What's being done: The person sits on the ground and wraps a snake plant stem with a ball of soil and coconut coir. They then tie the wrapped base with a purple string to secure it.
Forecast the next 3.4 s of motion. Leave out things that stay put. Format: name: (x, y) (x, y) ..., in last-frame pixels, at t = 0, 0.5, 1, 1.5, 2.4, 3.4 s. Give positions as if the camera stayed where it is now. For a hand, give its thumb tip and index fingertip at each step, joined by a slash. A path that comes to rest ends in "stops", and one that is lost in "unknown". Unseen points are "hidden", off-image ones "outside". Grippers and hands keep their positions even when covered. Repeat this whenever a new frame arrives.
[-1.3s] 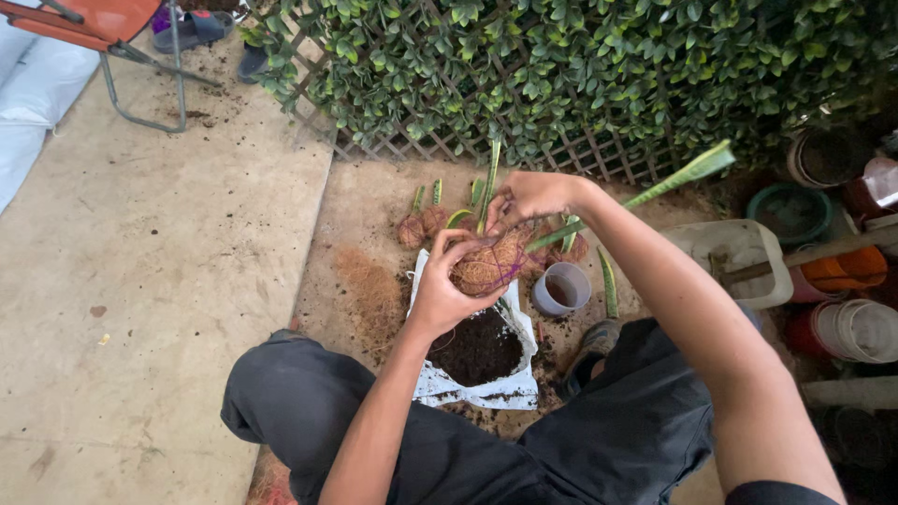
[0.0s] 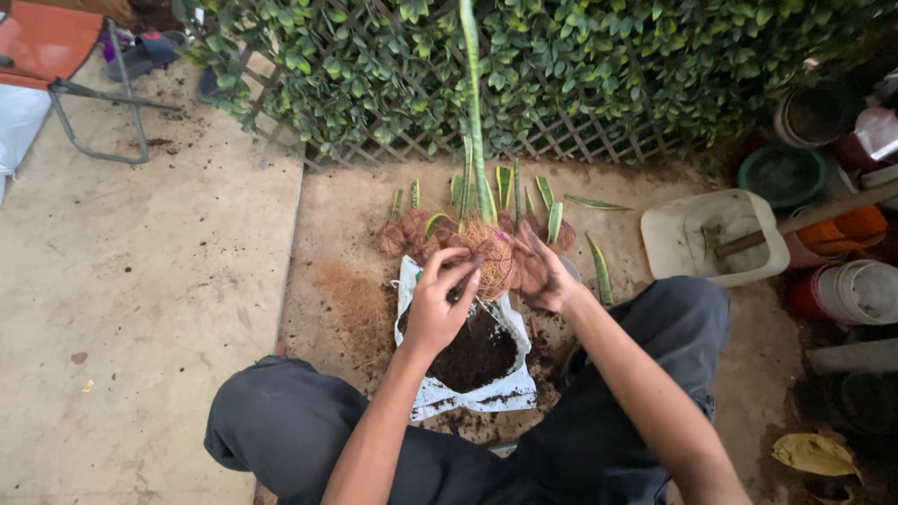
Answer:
snake plant with coir-wrapped root ball tied with purple string: (485, 257) (503, 234) (540, 210) (468, 226) (357, 204) (312, 186)
left hand: (477, 277)/(476, 261) (482, 268)/(469, 265) (428, 234)/(423, 237) (341, 234)/(350, 235) (261, 243)/(270, 244) (259, 249)/(267, 248)
right hand: (531, 227)/(492, 234) (503, 258)/(489, 253) (566, 226)/(553, 216) (506, 256)/(512, 243) (393, 262)/(418, 244) (363, 323)/(360, 304)

